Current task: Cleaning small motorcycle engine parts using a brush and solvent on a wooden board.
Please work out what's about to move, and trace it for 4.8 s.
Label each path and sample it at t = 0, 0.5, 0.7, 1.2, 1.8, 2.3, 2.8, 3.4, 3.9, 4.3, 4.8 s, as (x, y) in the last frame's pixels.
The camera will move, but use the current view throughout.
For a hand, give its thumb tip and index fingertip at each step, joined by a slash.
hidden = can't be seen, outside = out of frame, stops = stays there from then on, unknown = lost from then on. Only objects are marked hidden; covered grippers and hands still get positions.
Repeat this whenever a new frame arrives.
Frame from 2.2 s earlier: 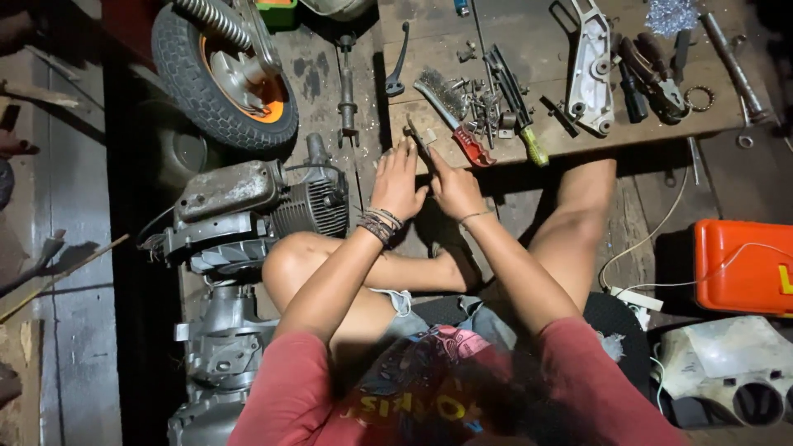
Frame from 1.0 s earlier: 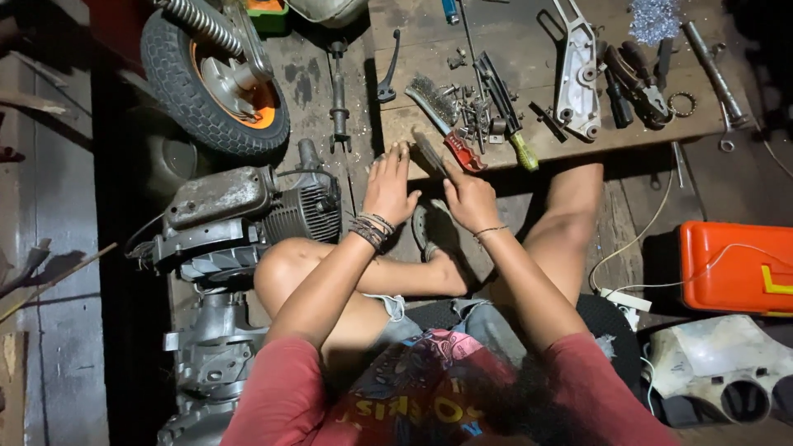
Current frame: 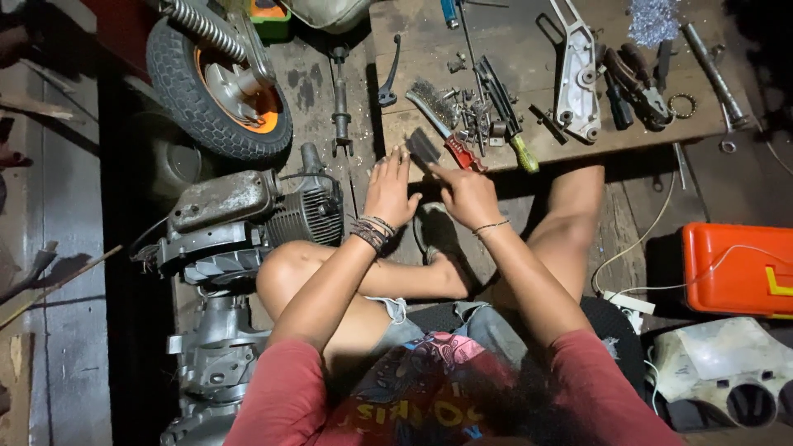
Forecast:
small black brush: (430, 159) (431, 164) (429, 166) (428, 164) (432, 167) (431, 166) (429, 169) (419, 166) (410, 159) (416, 162) (424, 173)
left hand: (419, 195)/(405, 154) (418, 200)/(403, 157) (418, 200)/(405, 158) (421, 200)/(406, 157) (419, 195)/(406, 158) (416, 190)/(404, 158) (396, 169)/(396, 161) stops
right hand: (448, 192)/(434, 170) (447, 195)/(434, 173) (444, 196)/(431, 174) (446, 194)/(432, 175) (447, 197)/(436, 179) (446, 197)/(435, 178) (443, 198)/(433, 179) (426, 179)/(424, 163) (415, 175)/(412, 153) (426, 182)/(422, 160) (437, 196)/(433, 171)

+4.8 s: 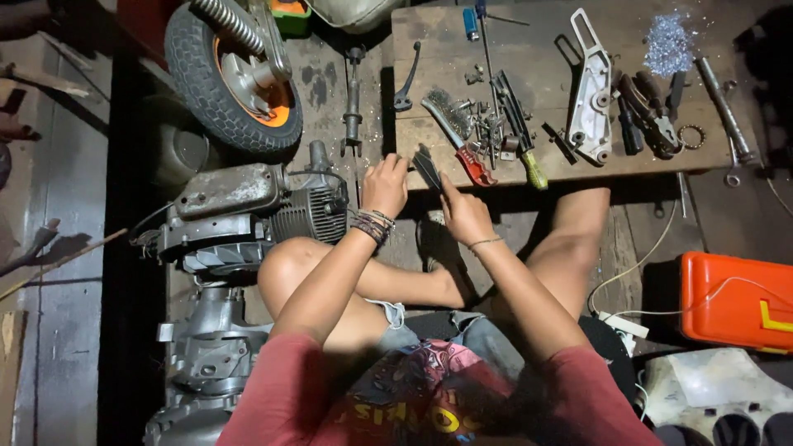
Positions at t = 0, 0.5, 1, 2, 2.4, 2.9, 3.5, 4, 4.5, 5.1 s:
right hand: (445, 201)/(443, 177) (438, 192)/(435, 169) (432, 184)/(432, 160) (440, 192)/(440, 168) (442, 192)/(441, 168) (444, 191)/(441, 167) (443, 195)/(441, 168) stops

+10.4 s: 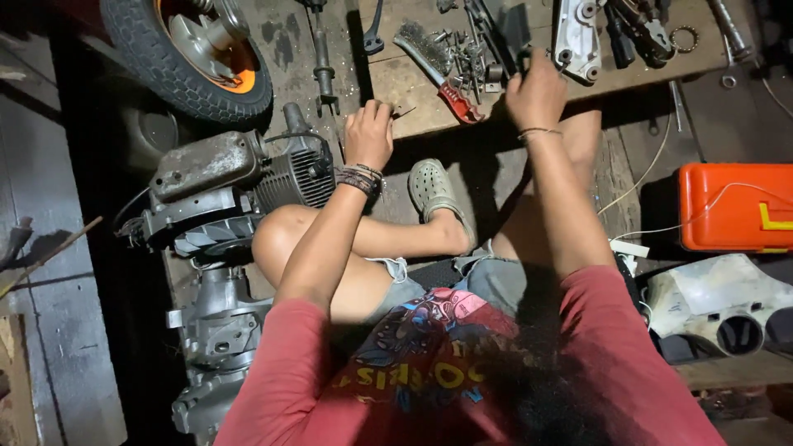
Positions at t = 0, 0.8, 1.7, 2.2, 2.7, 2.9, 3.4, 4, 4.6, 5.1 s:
small black brush: (519, 43) (534, 57) stops
red-handled wire brush: (437, 78) (438, 85) (466, 57) (397, 114) (400, 109) (413, 124) (415, 125) (398, 97) (390, 102) (396, 92)
small metal bolt: (401, 113) (407, 115) (382, 129) (386, 131) (387, 129) (384, 126) stops
left hand: (387, 121)/(387, 109) (397, 128)/(395, 117) (388, 134)/(375, 121) (386, 131)/(369, 129) stops
right hand: (524, 78)/(529, 56) (453, 124)/(464, 105) (467, 82)/(475, 58) (413, 142)/(406, 115) (422, 150)/(406, 114) (437, 157)/(418, 129) (436, 152)/(420, 128) (419, 130)/(405, 103) (411, 132)/(395, 106) (420, 134)/(404, 101)

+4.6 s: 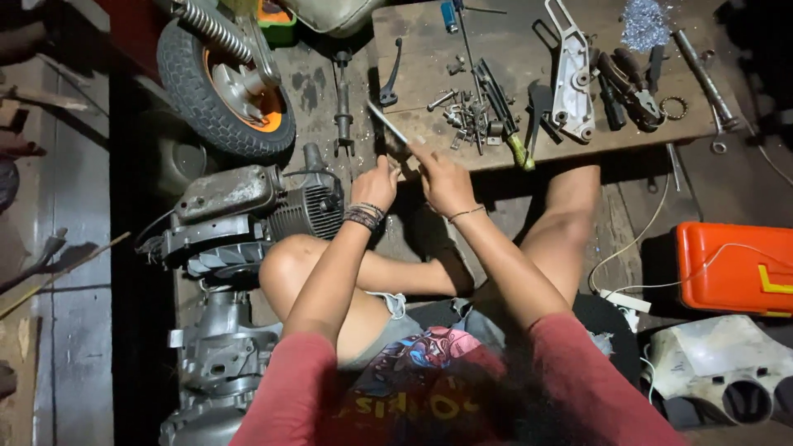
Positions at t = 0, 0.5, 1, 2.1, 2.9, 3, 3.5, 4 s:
red-handled wire brush: (406, 144) (412, 135) (424, 152) (425, 159) (411, 151) (430, 170) (423, 164) (409, 154)
right hand: (424, 171)/(411, 148) (432, 174)/(419, 143) (443, 184)/(429, 158) (442, 190)/(430, 166) (433, 185)/(417, 156) (449, 200)/(431, 169) (443, 197)/(426, 169) (430, 185)/(415, 160)

